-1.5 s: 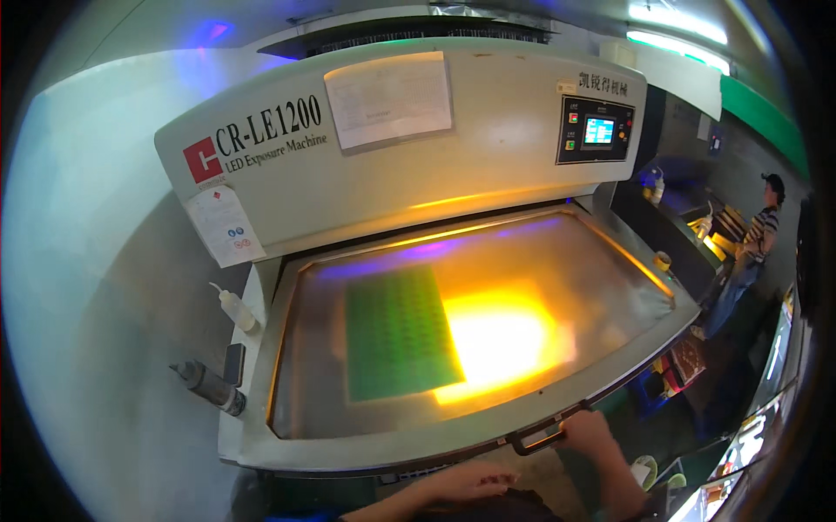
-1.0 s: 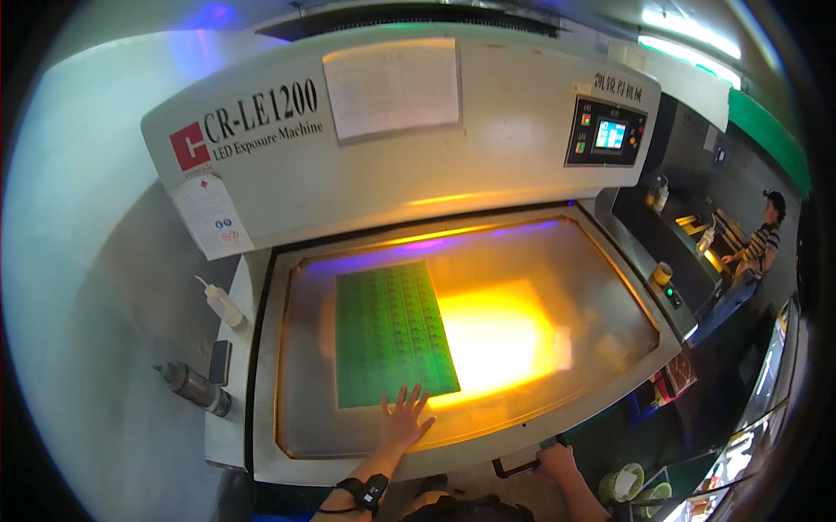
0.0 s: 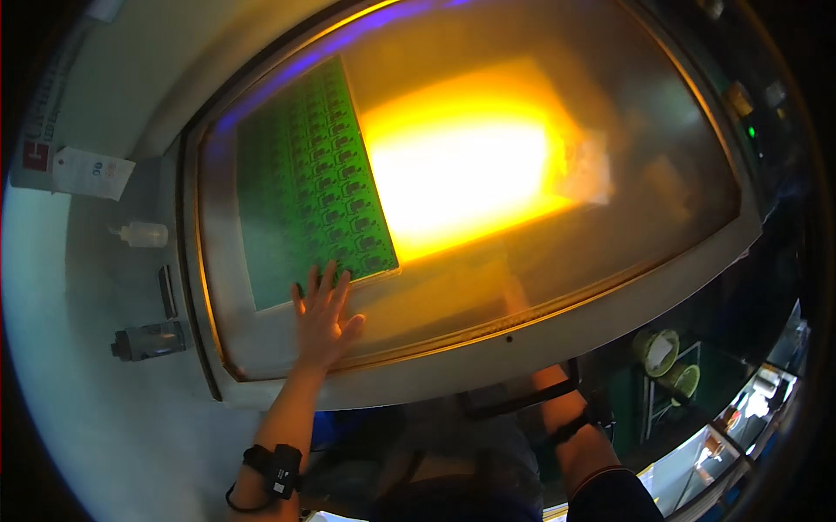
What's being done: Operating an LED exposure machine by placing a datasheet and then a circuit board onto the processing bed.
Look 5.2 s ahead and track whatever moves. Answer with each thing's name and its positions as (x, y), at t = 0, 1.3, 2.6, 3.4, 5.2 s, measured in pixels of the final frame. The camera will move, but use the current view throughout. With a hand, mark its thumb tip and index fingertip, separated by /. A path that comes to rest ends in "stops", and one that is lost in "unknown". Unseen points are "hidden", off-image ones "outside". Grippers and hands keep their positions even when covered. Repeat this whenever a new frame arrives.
yellow squeegee with dark edge: (451, 307) (628, 486) (234, 155) (206, 172) (228, 137)
left hand: (367, 317)/(347, 276) (364, 312)/(349, 272) (250, 198)/(262, 168) (255, 230)/(255, 194) (295, 207)/(301, 179)
right hand: (502, 332)/(504, 315) (582, 494)/(582, 489) (366, 147)/(333, 128) (357, 173)/(325, 153) (422, 155)/(396, 145)

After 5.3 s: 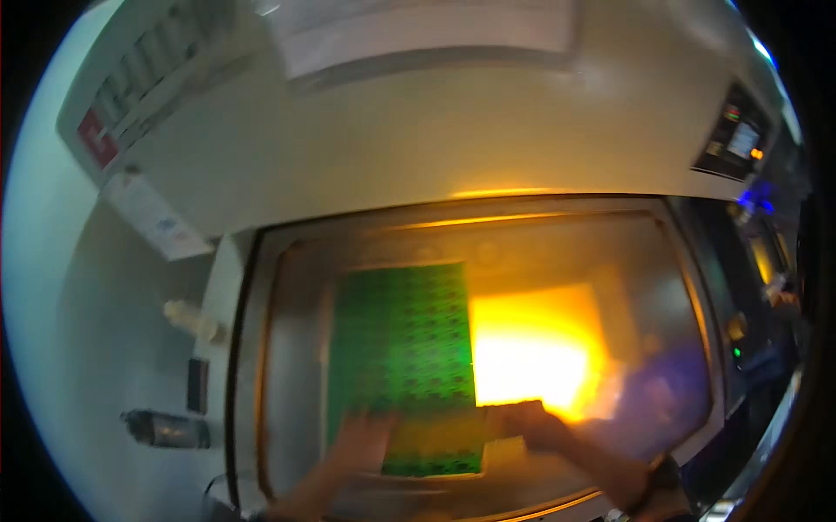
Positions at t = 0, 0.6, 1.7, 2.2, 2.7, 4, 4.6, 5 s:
yellow squeegee with dark edge: (441, 431) (513, 452) (403, 467) (380, 258) (404, 453) (474, 457) hidden hidden
lower exposure frame lid with black handle: hidden hidden hidden hidden hidden (494, 295) (494, 295) (554, 327)
left hand: (390, 426)/(400, 400) (439, 516)/(443, 493) (351, 473)/(352, 451) (327, 275)/(340, 252) (348, 416)/(347, 403) (408, 475)/(407, 468) (481, 499)/(495, 505) outside
right hand: (520, 423)/(501, 409) (723, 363)/(735, 354) (472, 472)/(457, 455) (432, 265)/(419, 245) (463, 460)/(441, 443) outside outside outside

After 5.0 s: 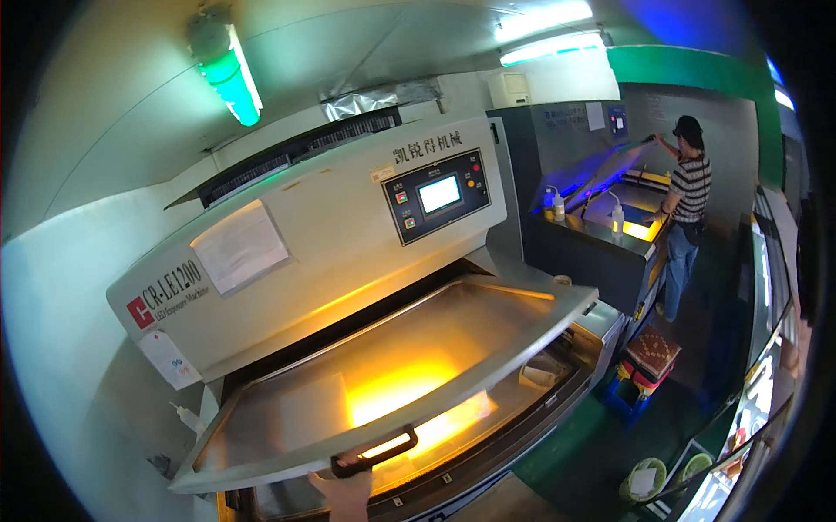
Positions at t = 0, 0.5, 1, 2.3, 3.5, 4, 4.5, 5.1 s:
lower exposure frame lid with black handle: (392, 372) (398, 344) (355, 334) (349, 346) stops
left hand: (309, 470)/(335, 463) (261, 400)/(290, 387) (261, 368)/(290, 356) (319, 493)/(304, 477) outside outside outside unknown
right hand: outside outside outside (374, 441)/(391, 442) unknown

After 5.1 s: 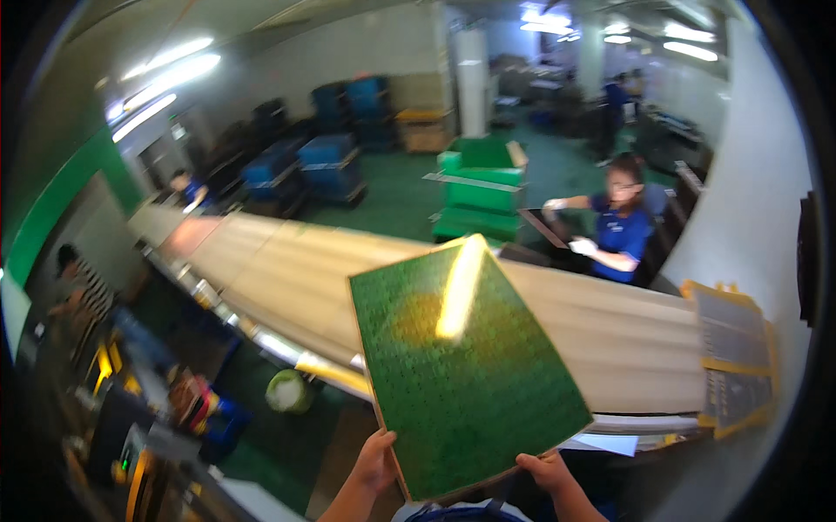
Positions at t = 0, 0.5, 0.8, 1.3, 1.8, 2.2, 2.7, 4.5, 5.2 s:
green circuit board: (464, 368) (269, 501) outside outside outside hidden hidden hidden hidden
left hand: (391, 431)/(409, 422) outside outside unknown
right hand: (518, 458)/(517, 439) (419, 511)/(415, 516) outside outside (318, 510)/(325, 512) (325, 500)/(330, 500) (305, 493)/(310, 494) (308, 518)/(309, 517) outside

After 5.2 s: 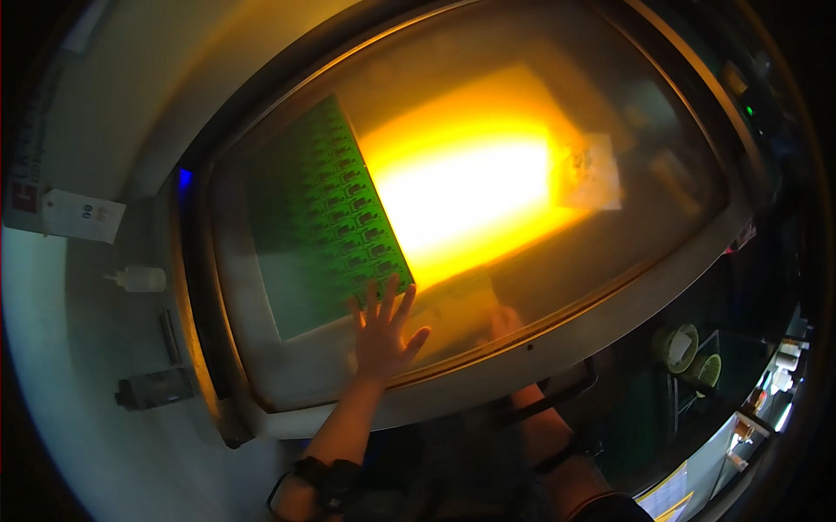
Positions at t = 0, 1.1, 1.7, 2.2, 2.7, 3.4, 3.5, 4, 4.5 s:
yellow squeegee with dark edge: (444, 320) (659, 434) (411, 396) (294, 228) (261, 133) (356, 364) (341, 335) (300, 91) (428, 303)
left hand: (430, 331)/(412, 289) (418, 350)/(390, 305) (377, 405)/(366, 369) (283, 268)/(287, 237) (253, 181)/(253, 155) (353, 402)/(351, 363) (346, 371)/(341, 334) (283, 156)/(286, 135) (356, 378)/(359, 352)
right hand: (480, 339)/(491, 313) (623, 452)/(628, 439) (501, 362)/(472, 351) (391, 216)/(355, 194) (334, 117)/(318, 111) (471, 354)/(444, 332) (465, 320)/(435, 298) (379, 85)/(357, 78) (489, 329)/(461, 313)

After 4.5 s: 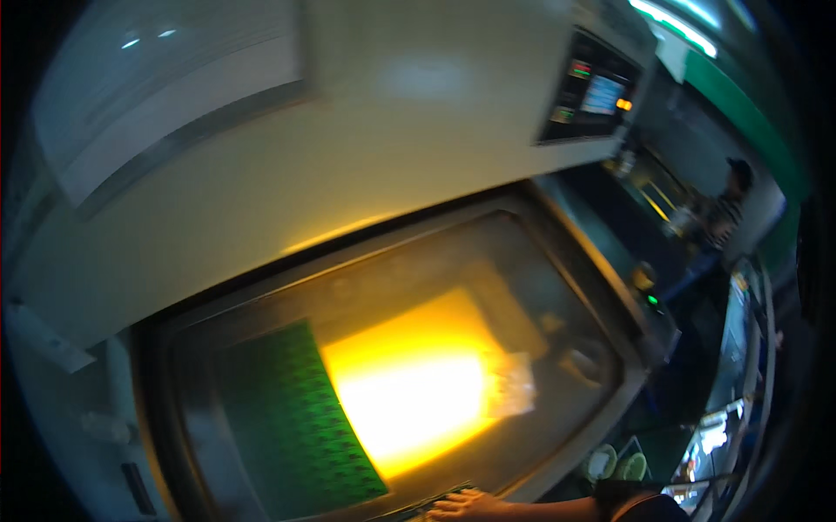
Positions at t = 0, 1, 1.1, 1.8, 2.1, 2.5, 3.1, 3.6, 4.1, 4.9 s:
yellow squeegee with dark edge: (418, 510) (488, 511) (476, 520) (234, 324) (239, 299) (287, 400) outside stops
upper exposure frame lid with black handle: hidden hidden hidden hidden hidden hidden (355, 273) (355, 273) (423, 346) (481, 378)
left hand: outside outside outside (252, 371)/(254, 348) (242, 347)/(243, 327) (302, 505)/(303, 487) (332, 502)/(338, 488) (364, 505)/(363, 494) (412, 512)/(432, 508) unknown
right hand: (443, 506)/(421, 499) (588, 359)/(590, 337) (528, 449)/(519, 420) (351, 332)/(329, 316) (336, 308)/(319, 295) (404, 462)/(394, 455) (483, 488)/(479, 485) outside (566, 518)/(564, 516) (549, 503)/(547, 505)

